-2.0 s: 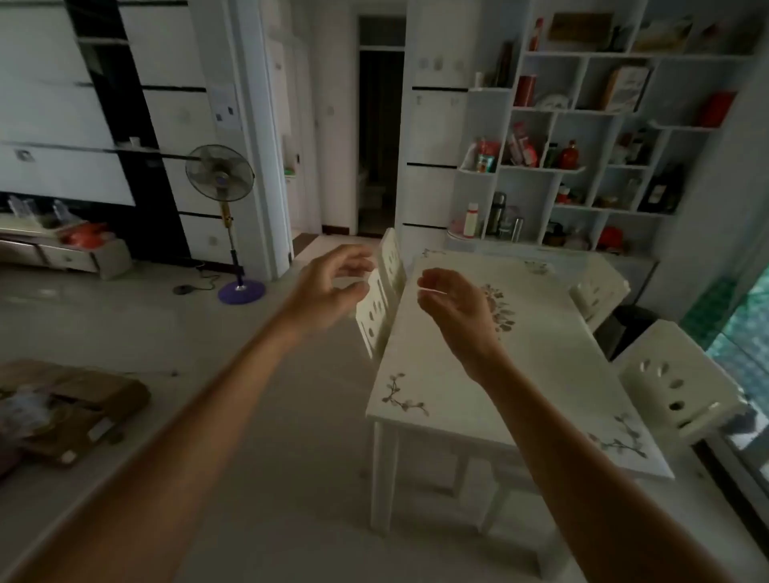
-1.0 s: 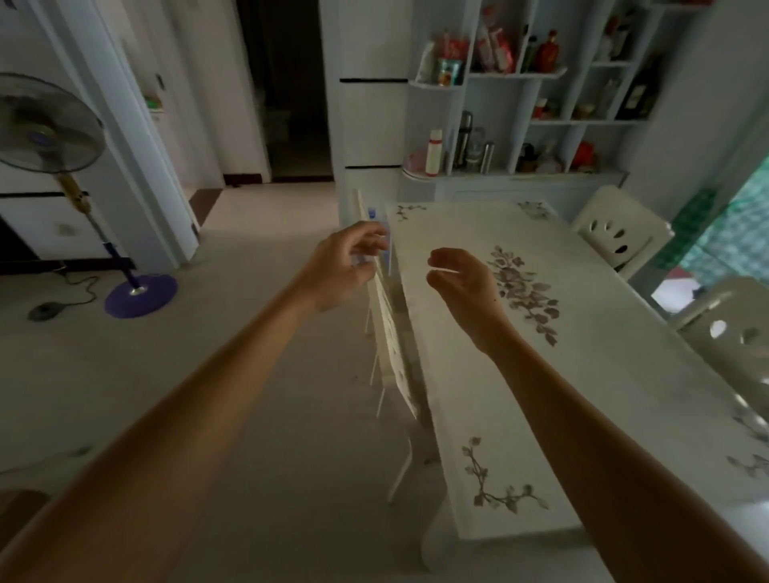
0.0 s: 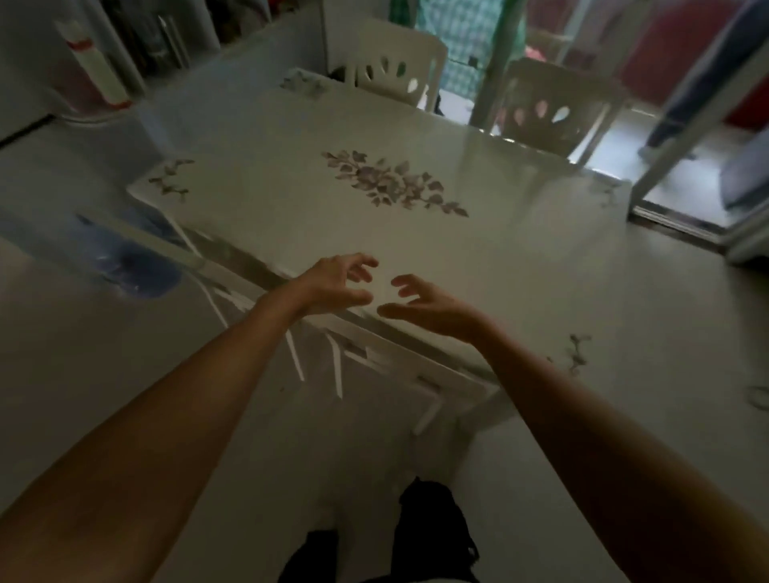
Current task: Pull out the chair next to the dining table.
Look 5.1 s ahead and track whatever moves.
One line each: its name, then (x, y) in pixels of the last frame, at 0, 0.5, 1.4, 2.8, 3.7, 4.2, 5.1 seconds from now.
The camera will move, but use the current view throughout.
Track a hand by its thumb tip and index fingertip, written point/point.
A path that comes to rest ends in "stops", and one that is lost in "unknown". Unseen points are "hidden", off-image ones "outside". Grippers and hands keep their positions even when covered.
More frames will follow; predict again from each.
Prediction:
white dining chair: (390, 358) (384, 358) (352, 427) outside outside outside outside
left hand: (374, 299)/(378, 266) (347, 348)/(362, 328) (278, 470)/(313, 453) outside outside outside outside
right hand: (377, 310)/(390, 285) (408, 379)/(412, 365) (360, 531)/(356, 510) outside outside outside outside

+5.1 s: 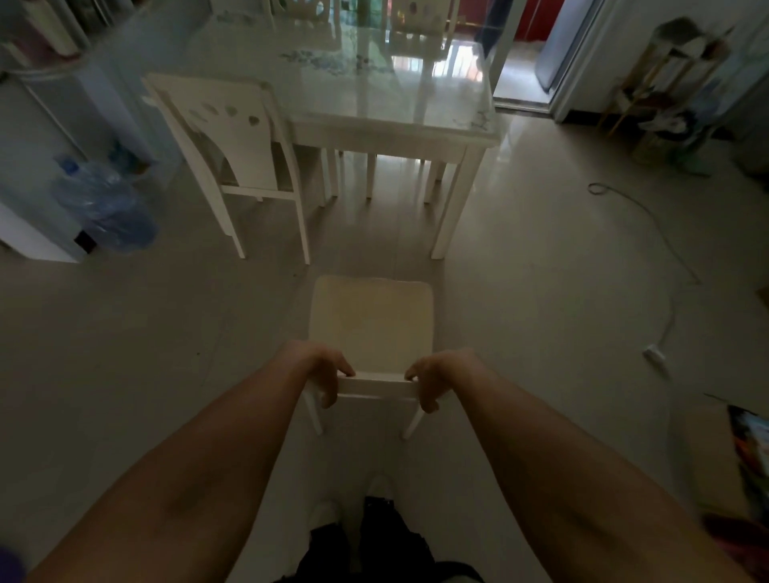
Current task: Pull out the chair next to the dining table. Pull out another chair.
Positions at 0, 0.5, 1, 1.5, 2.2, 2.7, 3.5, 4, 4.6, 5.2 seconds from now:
white dining chair: (371, 355) (393, 359) stops
white dining chair: (246, 159) (246, 159) (246, 159) (246, 159) (245, 143) (247, 155) (226, 174) (204, 206) (166, 259) (99, 339)
left hand: (322, 406)/(349, 374) (299, 311)/(310, 305) (155, 204)/(171, 192) (132, 116)/(148, 106) (175, 74)/(186, 61) (181, 85)/(195, 90) (149, 162)/(177, 154) (111, 224)/(146, 209) (50, 287)/(96, 273) outside/(15, 374)
right hand: (433, 410)/(412, 381) (365, 308)/(363, 302) (210, 217)/(216, 215) (184, 130)/(194, 130) (215, 75)/(224, 70) (223, 89)/(234, 94) (202, 165)/(207, 164) (172, 230)/(179, 222) (130, 297)/(139, 291) (52, 411)/(69, 396)

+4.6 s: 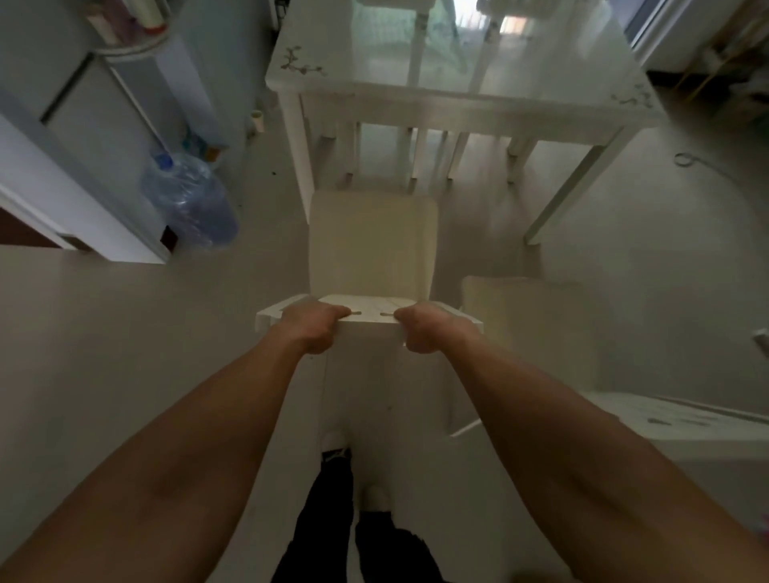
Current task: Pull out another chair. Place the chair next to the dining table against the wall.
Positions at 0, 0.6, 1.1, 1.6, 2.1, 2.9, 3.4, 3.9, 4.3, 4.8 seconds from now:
white dining chair: (373, 279) (356, 385) (348, 463) (352, 469) (360, 519) (603, 566) stops
left hand: (320, 332)/(352, 309) (295, 473)/(331, 441) (275, 570)/(319, 528) (270, 517)/(300, 485) (293, 558)/(319, 499) outside outside outside outside outside
right hand: (411, 339)/(401, 327) (401, 486)/(389, 460) (403, 576)/(390, 546) (417, 521)/(405, 505) (419, 558)/(414, 512) outside outside outside outside outside

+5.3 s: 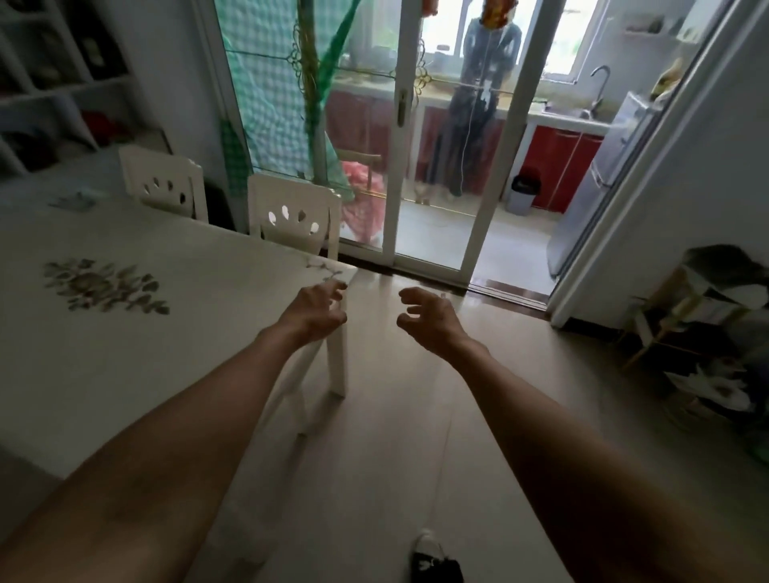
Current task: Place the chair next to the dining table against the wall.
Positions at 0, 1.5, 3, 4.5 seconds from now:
white dining chair: (165, 184) (165, 184) (172, 205) (233, 202)
left hand: (345, 316)/(345, 287) (274, 127)/(259, 120) (197, 170)/(178, 178) (277, 144)/(261, 148)
right hand: (402, 319)/(401, 295) (293, 120)/(282, 117) (161, 157)/(154, 164) (258, 139)/(248, 144)

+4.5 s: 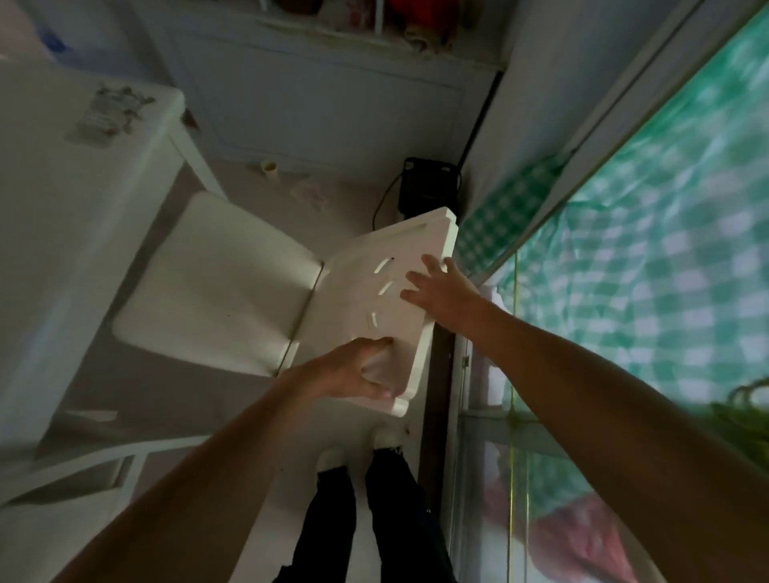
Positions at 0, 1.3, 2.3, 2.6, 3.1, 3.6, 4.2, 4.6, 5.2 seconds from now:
white dining chair: (306, 307) (424, 314) (424, 313) (421, 321) stops
white dining chair: (78, 499) (78, 499) (78, 499) (78, 499) (78, 499) outside outside outside outside
left hand: (393, 396)/(391, 337) (558, 411)/(542, 338) (515, 393)/(500, 324) (291, 406)/(268, 348) outside outside outside outside outside
right hand: (436, 306)/(408, 288) (592, 304)/(551, 288) (551, 286)/(525, 276) (364, 350)/(333, 308) outside outside outside outside outside

